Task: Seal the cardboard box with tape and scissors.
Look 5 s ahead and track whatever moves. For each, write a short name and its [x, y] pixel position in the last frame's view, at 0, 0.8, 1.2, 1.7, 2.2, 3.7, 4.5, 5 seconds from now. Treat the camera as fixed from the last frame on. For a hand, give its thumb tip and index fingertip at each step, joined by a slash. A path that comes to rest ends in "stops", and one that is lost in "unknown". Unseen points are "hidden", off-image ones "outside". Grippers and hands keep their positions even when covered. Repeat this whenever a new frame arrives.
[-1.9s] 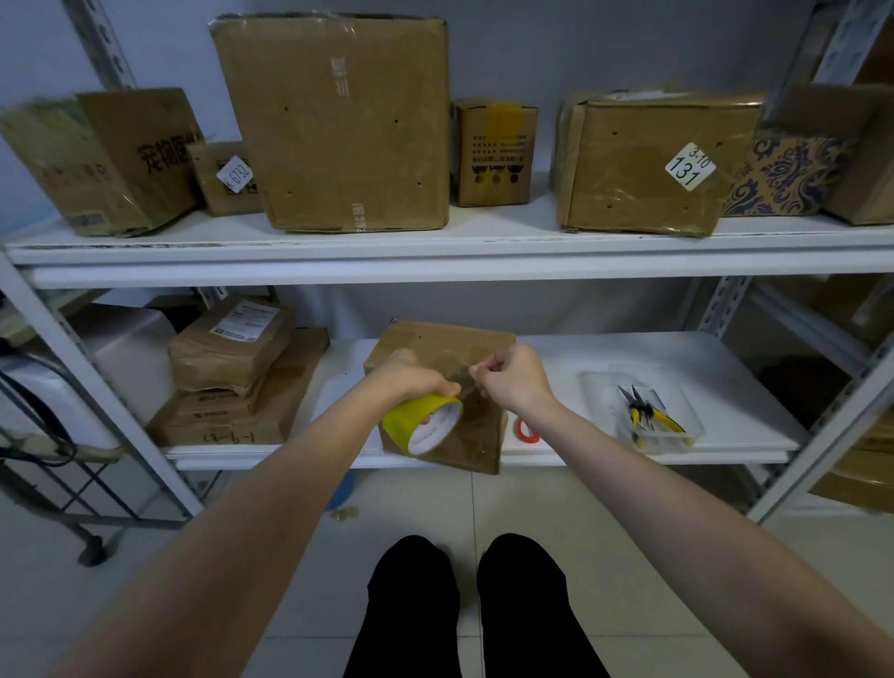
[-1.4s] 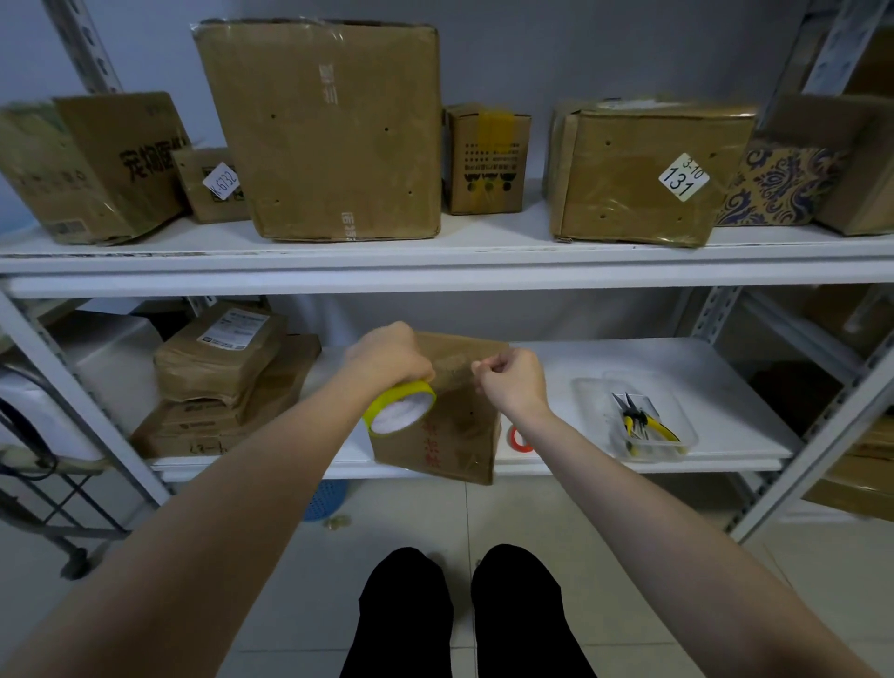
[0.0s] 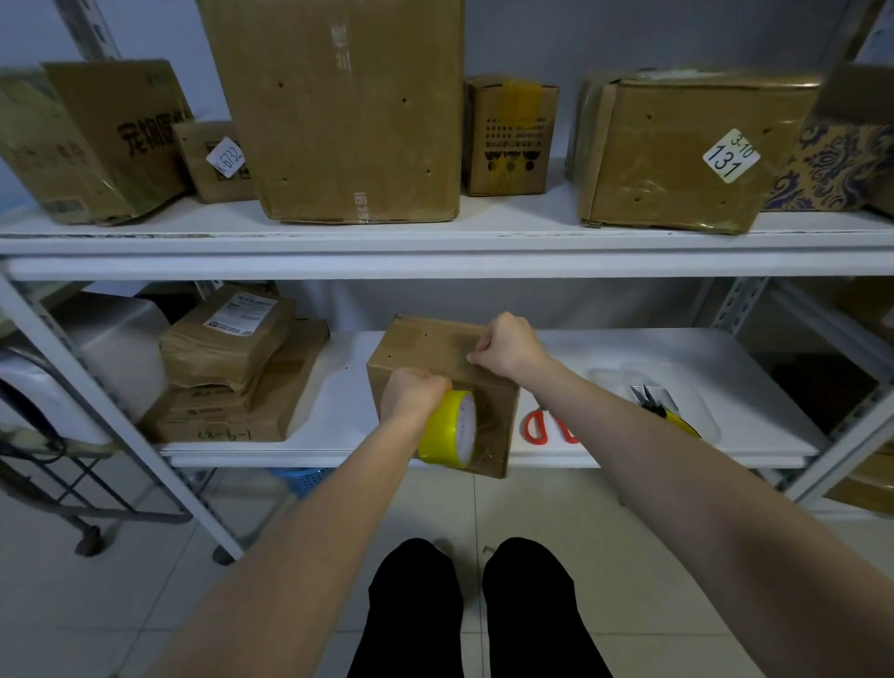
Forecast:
yellow tape roll: [447, 428] [446, 435] [453, 435] [458, 444] [452, 444] [459, 434] [456, 437] [443, 441]
red-handled scissors: [546, 421] [546, 421] [546, 421] [546, 421] [546, 421] [555, 414] [601, 412] [608, 425]
left hand: [445, 386]/[440, 396] [449, 387]/[445, 396] [453, 386]/[448, 401] [461, 397]/[462, 410] [463, 399]/[457, 410] [486, 394]/[449, 396] [465, 389]/[465, 398] [448, 401]/[446, 403]
right hand: [469, 354]/[478, 358] [462, 351]/[502, 359] [476, 362]/[480, 362] [457, 377]/[465, 374] [492, 340]/[502, 361] [554, 422]/[558, 419] [562, 404]/[583, 429] [568, 420]/[606, 444]

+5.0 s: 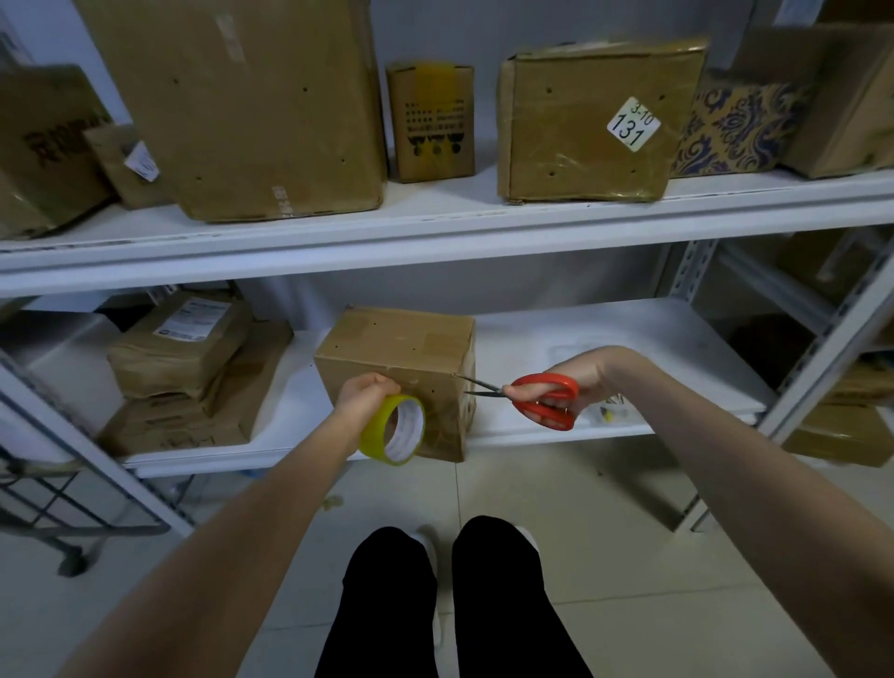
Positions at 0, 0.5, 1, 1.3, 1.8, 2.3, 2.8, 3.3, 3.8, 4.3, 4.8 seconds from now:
small brown cardboard box with red print: [400, 375] [400, 375] [400, 375] [400, 375] [400, 375] [400, 375] [400, 375] [407, 382] [420, 374] stops
yellow tape roll: [394, 428] [389, 435] [384, 431] [361, 433] hidden hidden hidden hidden [336, 429] [332, 421] [331, 423]
red-handled scissors: [528, 396] [450, 394] [441, 392] [450, 385] [500, 424] [552, 401] [498, 388] [466, 387] stops
left hand: [397, 388]/[394, 391] [397, 395]/[399, 396] [401, 393]/[398, 392] [394, 396]/[383, 393] [376, 393]/[376, 402] [391, 377]/[390, 386] [390, 384]/[387, 394] [379, 382]/[379, 390] [329, 383]/[336, 390] [333, 366]/[340, 373] [338, 373]/[344, 379]
right hand: [502, 396]/[544, 416] [419, 389]/[469, 416] [413, 396]/[459, 403] [413, 385]/[469, 404] [487, 446]/[521, 436] [559, 432]/[578, 422] [504, 386]/[502, 389] [417, 376]/[423, 354] [460, 359]/[445, 345] [442, 351]/[425, 334] [347, 376]/[353, 387]

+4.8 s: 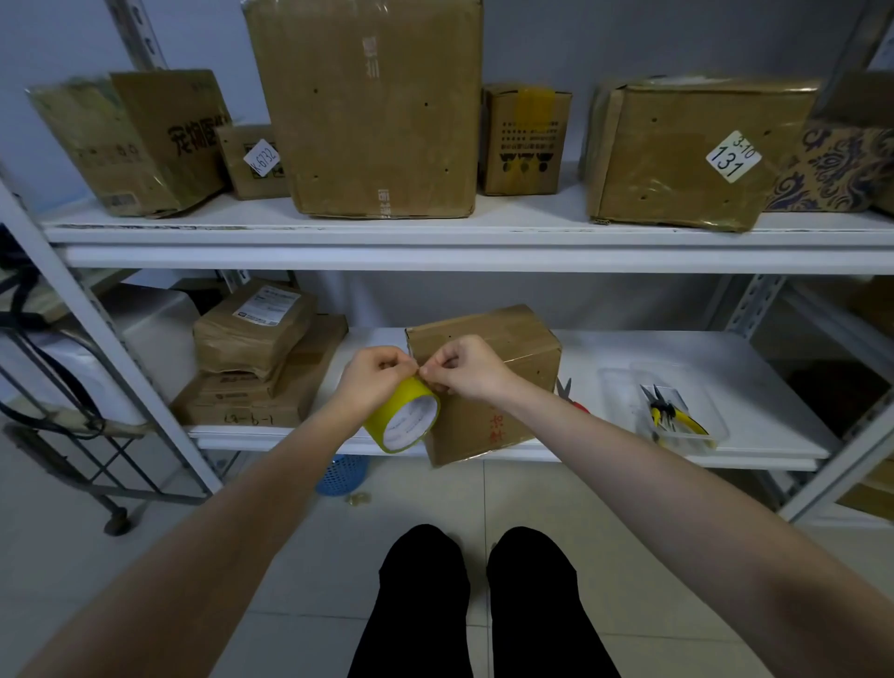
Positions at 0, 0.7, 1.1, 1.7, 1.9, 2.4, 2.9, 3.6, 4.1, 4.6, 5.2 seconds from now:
small brown cardboard box with red print: [486, 383] [486, 383] [486, 383] [486, 383] [486, 383] [479, 384] [459, 369] [459, 369] [460, 368] [459, 363] [470, 353]
yellow tape roll: [402, 414] [373, 382] [384, 397] [391, 395] [390, 402] [390, 412] [423, 412] [434, 448] [444, 446] [445, 440] [454, 425]
left hand: [413, 367]/[419, 373] [406, 343]/[370, 364] [419, 363]/[388, 358] [427, 368]/[398, 358] [431, 376]/[397, 368] [425, 385]/[402, 382] [455, 372]/[430, 354] [467, 409]/[455, 412] [465, 402]/[440, 407] [458, 414]/[448, 406] [467, 389]/[458, 394]
right hand: [420, 371]/[426, 382] [439, 322]/[445, 335] [457, 345]/[461, 355] [467, 343]/[470, 349] [461, 349]/[470, 358] [464, 351]/[472, 338] [471, 353]/[477, 360] [456, 360]/[466, 355] [447, 385]/[470, 367] [451, 386]/[463, 350] [572, 413]/[578, 403]

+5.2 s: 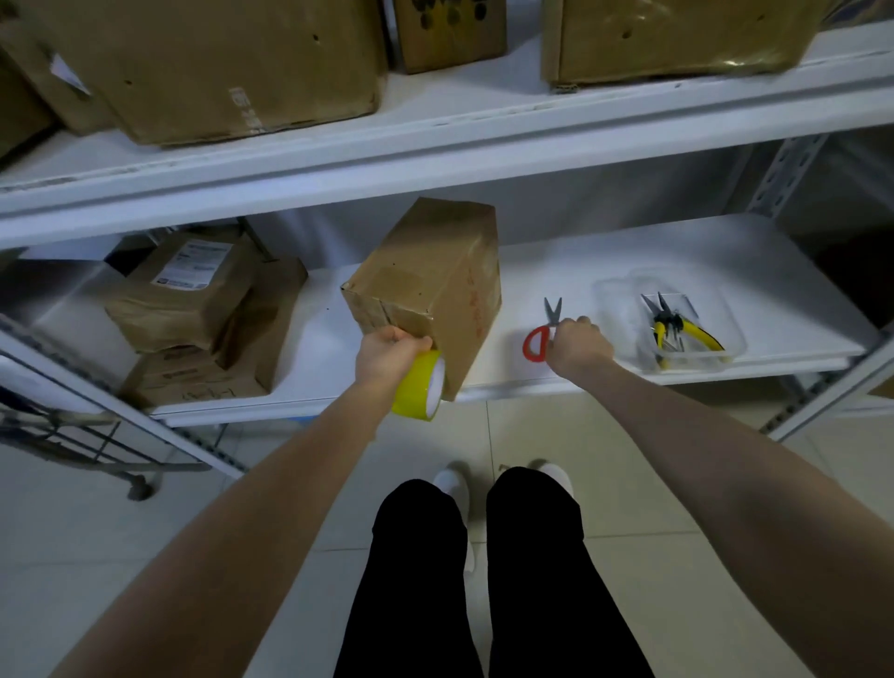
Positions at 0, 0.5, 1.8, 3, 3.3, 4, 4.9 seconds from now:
small brown cardboard box with red print: [427, 289] [427, 289] [427, 289] [427, 289] [427, 289] [427, 289] [432, 317]
yellow tape roll: [418, 383] [418, 381] [407, 388] [373, 375] [394, 384] [399, 381] [369, 372]
red-handled scissors: [546, 331] [547, 345] [469, 374] [472, 386] [503, 390] [514, 353] [514, 353]
left hand: [428, 338]/[416, 347] [429, 340]/[417, 341] [416, 347]/[411, 345] [371, 320]/[375, 331] [404, 331]/[405, 341] [409, 333]/[407, 340] [379, 316]/[374, 326]
right hand: [559, 344]/[567, 329] [547, 355]/[558, 361] [463, 357]/[507, 380] [453, 380]/[501, 382] [502, 408]/[528, 397] [505, 293]/[513, 276] [471, 300]/[448, 292]

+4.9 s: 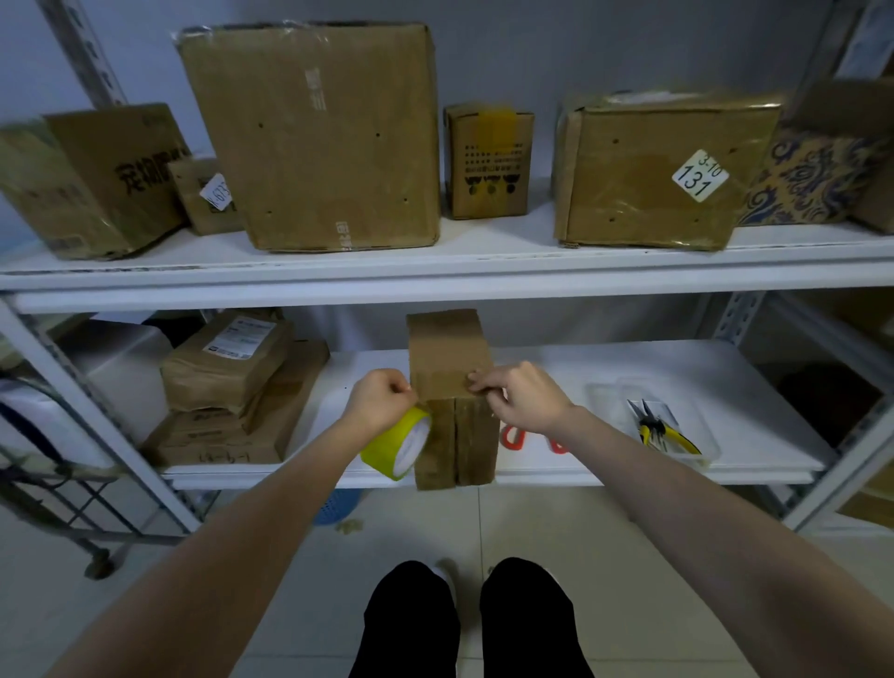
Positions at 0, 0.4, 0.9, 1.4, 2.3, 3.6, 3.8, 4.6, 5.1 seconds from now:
yellow tape roll: [397, 442] [377, 431] [404, 420] [416, 423] [398, 477] [416, 434] [417, 441] [453, 436] [457, 466]
left hand: [409, 395]/[407, 401] [391, 382]/[390, 390] [415, 370]/[419, 379] [418, 373]/[425, 377] [438, 446]/[424, 448] [454, 386]/[429, 379] [452, 401]/[438, 394] [469, 408]/[459, 407] [458, 422]/[453, 426]
right hand: [489, 388]/[468, 379] [484, 399]/[458, 380] [452, 366]/[448, 376] [429, 377]/[437, 392] [484, 396]/[487, 421] [473, 361]/[508, 352] [453, 377]/[463, 373] [475, 385]/[468, 378] [474, 382]/[463, 368]

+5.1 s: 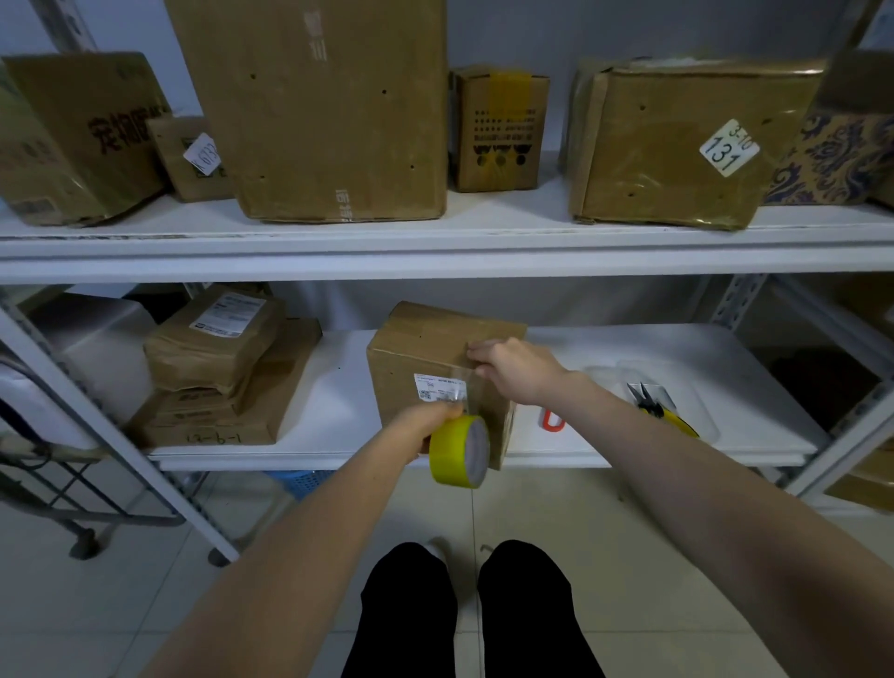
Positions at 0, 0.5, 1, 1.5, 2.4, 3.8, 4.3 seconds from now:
yellow tape roll: [458, 450] [477, 439] stops
red-handled scissors: [552, 418] hidden hidden hidden [545, 384] [517, 352] [498, 349]
left hand: [460, 405]/[454, 409] [434, 384]/[435, 372] [455, 364]/[453, 367] [450, 366]/[459, 362] [447, 351]/[445, 335] [435, 362]/[440, 340] [443, 361]/[441, 344]
right hand: [478, 364]/[465, 350] [465, 377]/[471, 357] [483, 382]/[470, 358] [495, 371]/[476, 354] [544, 412]/[547, 415] [553, 373]/[555, 373] [486, 348]/[524, 369]

